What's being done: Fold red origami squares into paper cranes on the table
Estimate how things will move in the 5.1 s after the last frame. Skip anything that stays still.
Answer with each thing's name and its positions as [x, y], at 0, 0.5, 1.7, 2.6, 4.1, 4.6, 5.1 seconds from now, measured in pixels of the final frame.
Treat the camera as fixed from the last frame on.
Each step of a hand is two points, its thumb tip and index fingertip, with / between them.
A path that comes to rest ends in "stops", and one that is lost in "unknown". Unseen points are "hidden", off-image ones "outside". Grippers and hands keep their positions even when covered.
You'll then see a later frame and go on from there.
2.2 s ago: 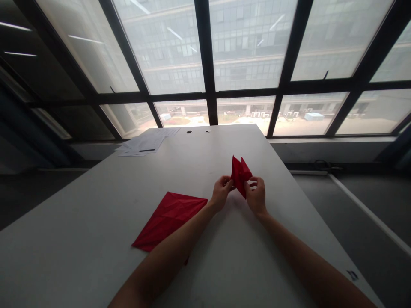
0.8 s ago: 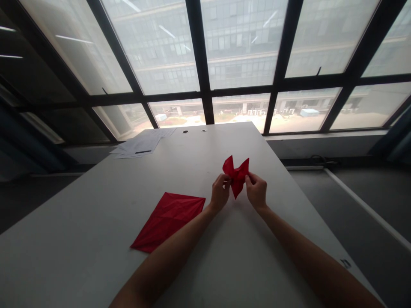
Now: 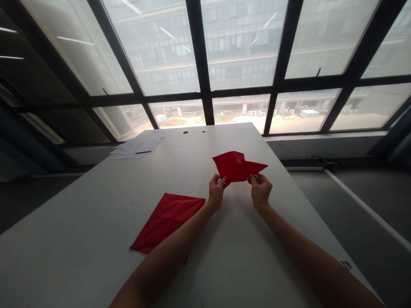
red origami paper square: [237, 168] [239, 174] [253, 189] [243, 210] [238, 213] [243, 214] [242, 212]
left hand: [226, 176]/[224, 180] [230, 178]/[225, 182] [232, 178]/[228, 168] [211, 171]/[212, 165] [219, 202]/[221, 190] [242, 215]/[242, 196] [237, 211]/[232, 190]
right hand: [250, 174]/[252, 173] [246, 175]/[252, 176] [266, 175]/[267, 178] [246, 231]/[241, 231] [243, 209]/[248, 192] [250, 193]/[253, 181] [241, 200]/[243, 186]

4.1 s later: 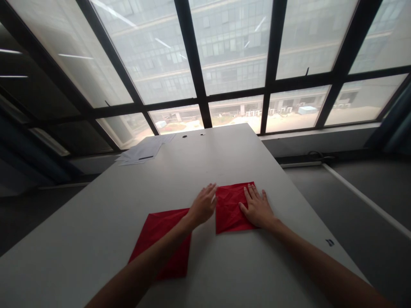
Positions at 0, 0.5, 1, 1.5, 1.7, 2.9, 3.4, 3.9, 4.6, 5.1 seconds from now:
red origami paper square: [236, 207] [240, 208] [240, 206] [240, 205] [241, 206] [238, 206] [239, 204] [235, 205] [224, 219] [226, 223]
left hand: [218, 198]/[219, 187] [239, 208]/[239, 191] [235, 204]/[230, 186] [238, 203]/[238, 188] [239, 207]/[237, 189] [238, 207]/[236, 189] [232, 198]/[227, 183] [234, 205]/[232, 189] [221, 222]/[219, 201] [225, 228]/[224, 202]
right hand: [240, 203]/[245, 188] [246, 188]/[249, 177] [238, 195]/[240, 183] [237, 196]/[240, 182] [239, 195]/[242, 181] [238, 196]/[236, 184] [245, 190]/[247, 178] [235, 197]/[235, 184] [228, 213]/[229, 194] [224, 214]/[221, 197]

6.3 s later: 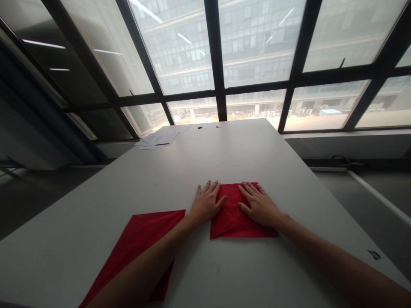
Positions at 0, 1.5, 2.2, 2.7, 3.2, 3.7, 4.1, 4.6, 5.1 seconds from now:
red origami paper square: [241, 210] [236, 214] [234, 206] [238, 204] [237, 204] [239, 204] [239, 205] [238, 200] [239, 195]
left hand: [228, 198]/[223, 182] [238, 214]/[241, 192] [231, 203]/[224, 183] [230, 200]/[221, 181] [230, 200]/[221, 182] [231, 205]/[235, 190] [233, 210]/[235, 189] [226, 198]/[233, 194] [224, 195]/[229, 192]

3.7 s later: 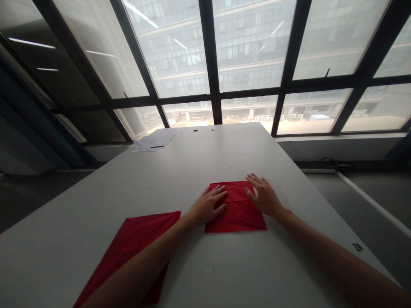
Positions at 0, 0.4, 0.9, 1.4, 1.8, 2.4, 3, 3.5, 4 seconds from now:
red origami paper square: [234, 205] [234, 206] [233, 201] [234, 196] [238, 194] [235, 199] [231, 195] [235, 203] [235, 203]
left hand: [226, 207]/[230, 191] [228, 211]/[230, 190] [221, 200]/[228, 195] [219, 197]/[224, 194] [224, 197]/[224, 202] [222, 200]/[225, 190] [220, 197]/[217, 201] [224, 204]/[226, 190] [219, 194]/[224, 187]
right hand: [246, 191]/[244, 178] [239, 205]/[235, 190] [246, 195]/[241, 198] [254, 187]/[249, 188] [241, 198]/[242, 191] [246, 197]/[242, 190] [248, 188]/[248, 186] [245, 200]/[240, 193] [249, 191]/[243, 190]

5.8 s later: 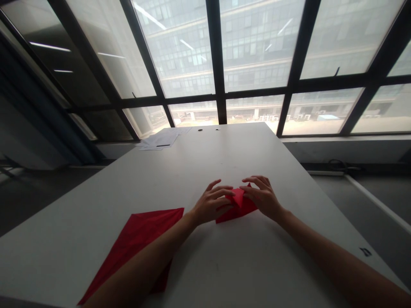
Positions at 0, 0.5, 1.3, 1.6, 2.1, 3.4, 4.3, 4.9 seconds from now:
red origami paper square: [237, 204] [234, 189] [231, 191] [235, 202] [236, 201] [235, 205] [235, 203] [235, 201]
left hand: [231, 205]/[233, 206] [225, 190]/[226, 190] [225, 191]/[227, 189] [229, 194]/[229, 192] [229, 194]/[229, 186] [237, 212]/[237, 191] [230, 203]/[227, 188] [229, 203]/[230, 191]
right hand: [246, 192]/[240, 188] [244, 187]/[242, 180] [238, 195]/[237, 192] [241, 198]/[240, 177] [243, 191]/[242, 186] [237, 208]/[235, 192] [239, 209]/[236, 194] [240, 203]/[238, 196]

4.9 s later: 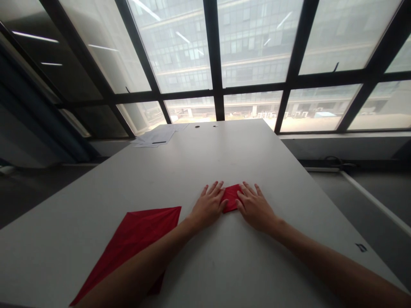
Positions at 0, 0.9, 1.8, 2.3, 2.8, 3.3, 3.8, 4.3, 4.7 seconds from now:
left hand: [226, 201]/[227, 188] [236, 210]/[236, 191] [230, 198]/[228, 182] [234, 207]/[234, 187] [233, 206]/[236, 188] [235, 214]/[239, 192] [228, 202]/[225, 184] [234, 208]/[240, 193] [228, 200]/[229, 186]
right hand: [237, 200]/[235, 193] [235, 203]/[232, 188] [239, 201]/[232, 188] [238, 201]/[232, 187] [238, 201]/[231, 187] [244, 195]/[237, 181] [240, 199]/[234, 187] [242, 200]/[234, 186] [244, 205]/[231, 190]

